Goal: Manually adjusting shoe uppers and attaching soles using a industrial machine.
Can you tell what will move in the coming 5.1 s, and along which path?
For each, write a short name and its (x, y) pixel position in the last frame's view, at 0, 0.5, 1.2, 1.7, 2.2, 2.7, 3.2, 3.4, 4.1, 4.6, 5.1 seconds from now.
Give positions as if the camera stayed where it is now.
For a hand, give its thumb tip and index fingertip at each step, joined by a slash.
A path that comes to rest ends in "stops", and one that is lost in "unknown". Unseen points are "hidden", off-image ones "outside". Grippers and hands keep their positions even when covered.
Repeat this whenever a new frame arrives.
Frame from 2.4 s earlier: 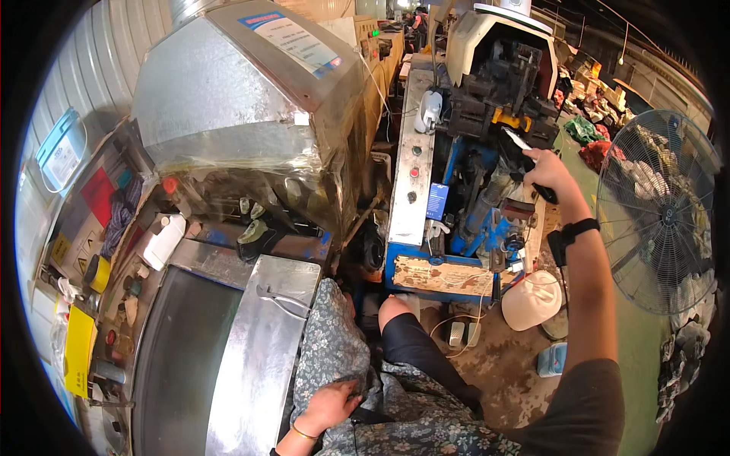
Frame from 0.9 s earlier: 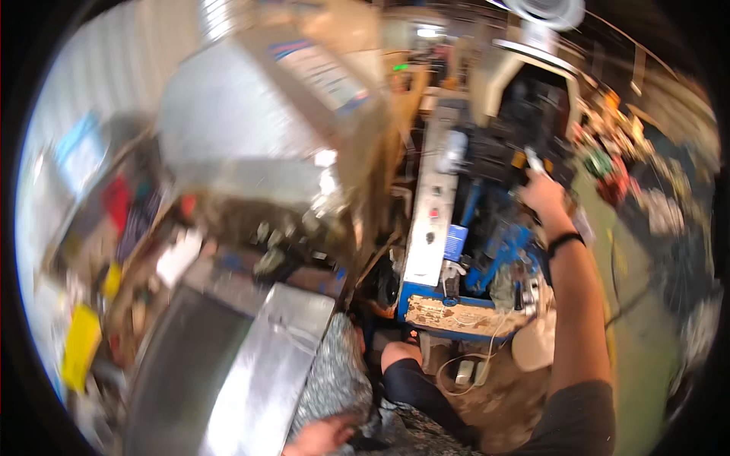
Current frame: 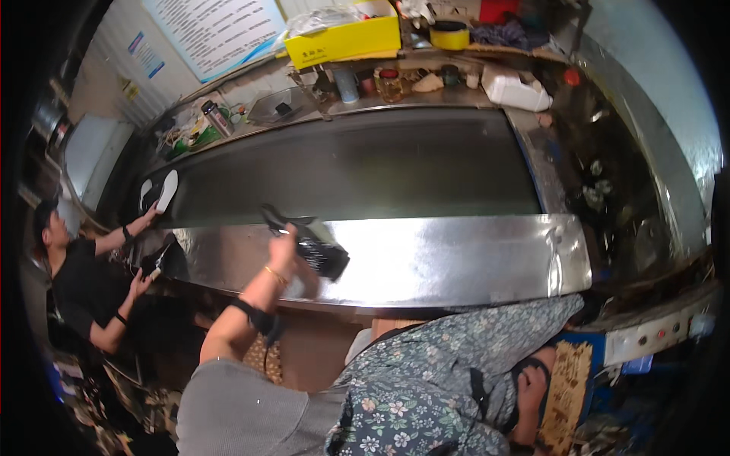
black patent shoe with white insole: (310, 245) (440, 261) (520, 366) (524, 351) (513, 355) (514, 341) (518, 336) (501, 371) (489, 395) (491, 392) (493, 402)
metal lasting pliers: (552, 251) (552, 251) (552, 251) (552, 251) (552, 251) (552, 251) (552, 251) (552, 251) (552, 251) (578, 325) (519, 428)
left hand: (299, 230)/(303, 240) (405, 282)/(425, 236) (563, 313)/(561, 330) (557, 316)/(564, 303) (545, 322)/(547, 309) (539, 292)/(526, 298) (532, 306)/(523, 285) (541, 331)/(544, 289) (492, 402)/(509, 379) (493, 397)/(510, 377) (496, 411)/(521, 395)
right hand: (522, 376)/(526, 372) (527, 369)/(529, 364) (547, 345)/(563, 327) (547, 362)/(538, 354) (535, 341)/(534, 346) (515, 349)/(520, 332) (517, 345)/(532, 326) (502, 393)/(522, 352) (547, 316)/(550, 318) (561, 345)/(555, 350) (498, 446)/(494, 451)

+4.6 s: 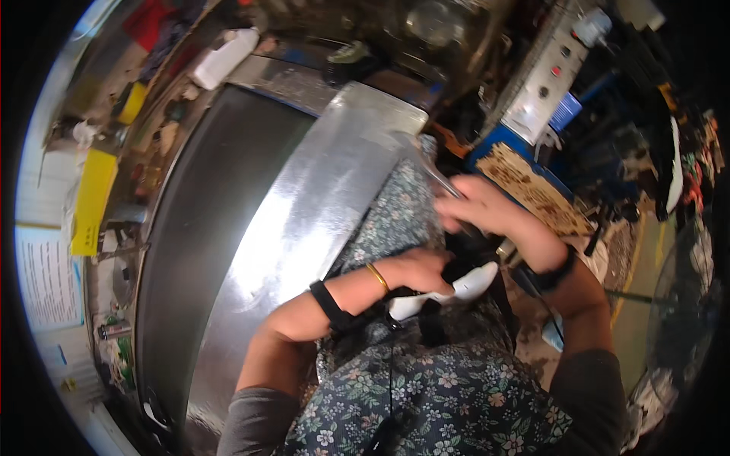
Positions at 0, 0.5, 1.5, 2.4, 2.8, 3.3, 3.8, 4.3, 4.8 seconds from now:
black patent shoe with white insole: (670, 169) (670, 169) (670, 169) (670, 169) (670, 169) (670, 169) (670, 169) (667, 144) (432, 252)
black patent shoe with white insole: (445, 287) (453, 293) (447, 289) (435, 285) (405, 246) (427, 236) (317, 231) (298, 226) (298, 226)
metal lasting pliers: (433, 173) (502, 290) (505, 280) (331, 197) stops
left hand: (447, 294)/(448, 257) (465, 298)/(476, 258) (480, 296)/(467, 252) (383, 330)/(395, 272) (359, 154)/(402, 173) (433, 216)/(391, 180) (308, 230)/(310, 213) (374, 267)/(365, 240) (409, 242)/(404, 233)
right hand: (439, 206)/(445, 210) (507, 317)/(512, 319) (497, 299)/(499, 307) (456, 255)/(458, 255) (433, 190)/(425, 209) (434, 166)/(408, 171) (506, 153)/(501, 134) (651, 175)/(676, 159) (454, 266)/(444, 226)

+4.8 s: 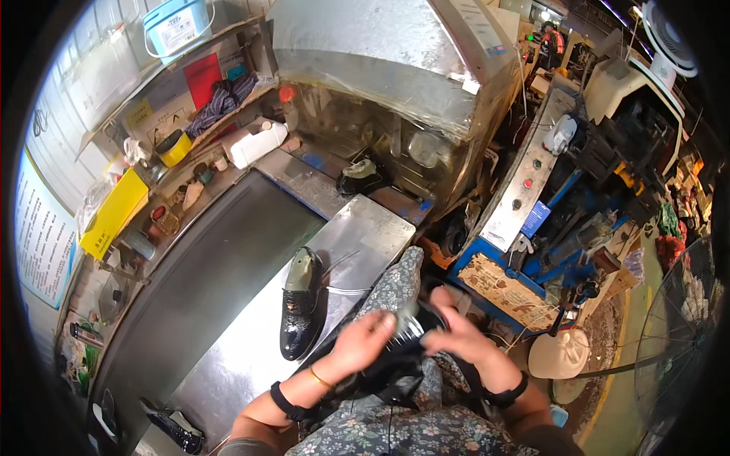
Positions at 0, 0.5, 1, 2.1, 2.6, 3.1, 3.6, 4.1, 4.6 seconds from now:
black patent shoe with white insole: (411, 331) (436, 255) (397, 179) stops
black patent shoe with white insole: (300, 303) (303, 296) (343, 306) (625, 222) (628, 205) (627, 221) (624, 239) stops
black patent shoe with white insole: (173, 426) (173, 426) (173, 426) hidden hidden (168, 418) (199, 401) (401, 341) (422, 336)
left hand: (393, 321)/(389, 317) (318, 305)/(296, 277) (335, 292)/(323, 282) (393, 363)/(393, 352) (352, 339)/(351, 329) (170, 401)/(153, 400) (201, 398)/(186, 405) (362, 356)/(357, 316) (397, 284)/(405, 277)
right hand: (428, 341)/(421, 313) (468, 274)/(464, 268) (347, 334)/(360, 293) (602, 240)/(618, 216) (616, 217)/(624, 201) (616, 200)/(619, 186) (436, 323)/(435, 319) (384, 286)/(392, 269) (399, 309)/(402, 286)

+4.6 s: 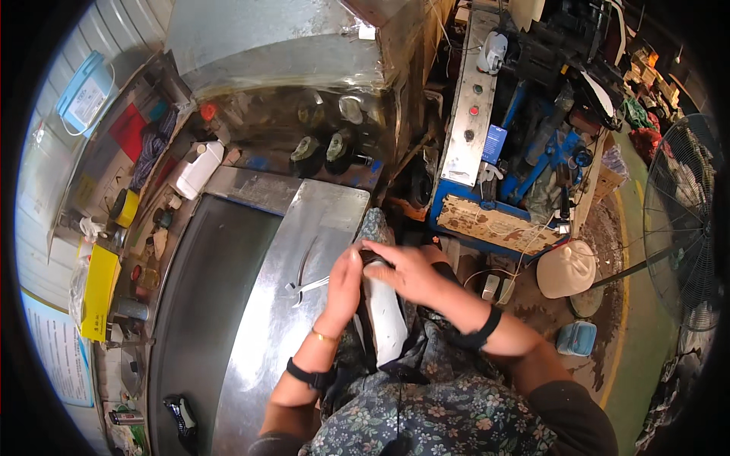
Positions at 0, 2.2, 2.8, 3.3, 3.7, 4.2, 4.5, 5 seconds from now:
black patent shoe with white insole: (597, 98) (597, 98) (597, 98) (597, 98) (597, 98) (578, 124) (401, 275) (271, 220)
black patent shoe with white insole: (381, 310) (352, 300) (366, 303) (353, 311) (271, 308) (281, 306) stops
left hand: (358, 258)/(367, 246) (342, 275)/(331, 277) (328, 235)/(346, 246) (371, 330)/(349, 308) (305, 348)/(250, 322) (323, 334)/(307, 319) (296, 262)/(369, 288) (244, 248)/(254, 242)
right hand: (370, 282)/(366, 257) (363, 292)/(373, 263) (343, 232)/(347, 239) (333, 240)/(318, 256) (520, 139)/(516, 130) (577, 171)/(589, 135) (449, 312)/(427, 278) (420, 291)/(414, 270)

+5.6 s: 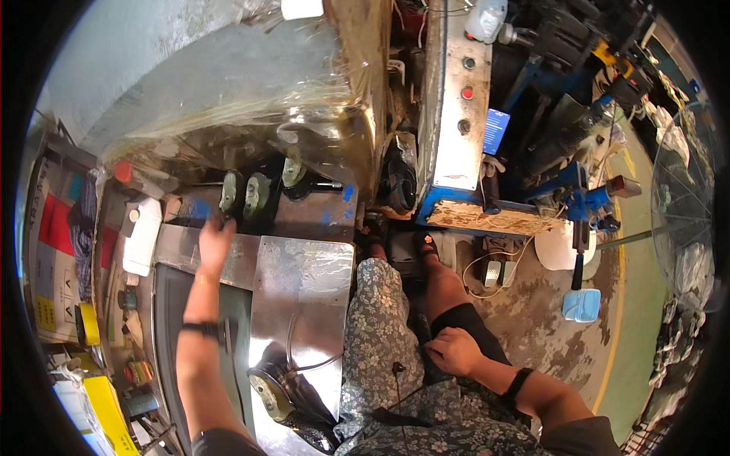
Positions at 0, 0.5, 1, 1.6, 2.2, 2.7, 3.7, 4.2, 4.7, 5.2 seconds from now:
black patent shoe with white insole: (291, 405) (293, 408) (325, 439) (614, 267) (638, 124) (645, 125) (641, 134) (626, 93) (646, 108) (673, 135)
black patent shoe with white insole: outside outside outside outside outside outside outside outside (213, 426) (211, 426)
left hand: (235, 223)/(224, 209) (285, 393)/(255, 388) (296, 404)/(304, 379) (395, 403)/(393, 387) (387, 392)/(389, 381) (384, 391)/(385, 379) (379, 378)/(383, 372) (361, 398)/(365, 388) (241, 443)/(224, 446) (227, 440)/(235, 431)
right hand: (433, 353)/(430, 347) (423, 343)/(419, 338) (363, 438)/(331, 374) (610, 311)/(623, 245) (629, 148)/(632, 110) (637, 148)/(638, 108) (610, 156)/(623, 126) (608, 108)/(614, 82) (599, 154)/(591, 130) (440, 329)/(432, 327)

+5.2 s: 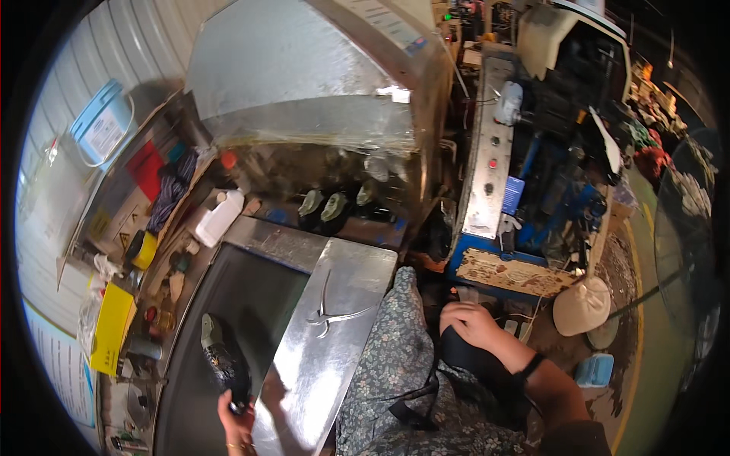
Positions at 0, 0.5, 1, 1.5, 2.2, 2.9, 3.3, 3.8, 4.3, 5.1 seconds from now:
black patent shoe with white insole: (602, 145) (602, 145) (602, 145) (602, 145) (602, 145) (602, 145) (602, 145) (602, 145) (602, 145) (458, 302)
black patent shoe with white insole: (226, 363) (443, 403) (451, 375) (429, 356) (412, 356) (390, 367) (408, 361) (406, 358) (332, 364) (315, 375)
left hand: (227, 392)/(237, 389) (347, 348)/(379, 336) (401, 312)/(415, 313) (401, 330)/(389, 306) (397, 330)/(387, 313) (385, 348)/(365, 334) (370, 297)/(372, 310) (393, 375)/(382, 355) (332, 387)/(318, 364) (387, 322)/(397, 305)
right hand: (451, 322)/(445, 318) (399, 364)/(399, 318) (409, 367)/(416, 335) (423, 347)/(430, 350) (407, 341)/(416, 339) (396, 350)/(408, 324) (405, 290)/(400, 304) (386, 293)/(380, 303) (481, 245)/(478, 234) (457, 367)/(481, 305)

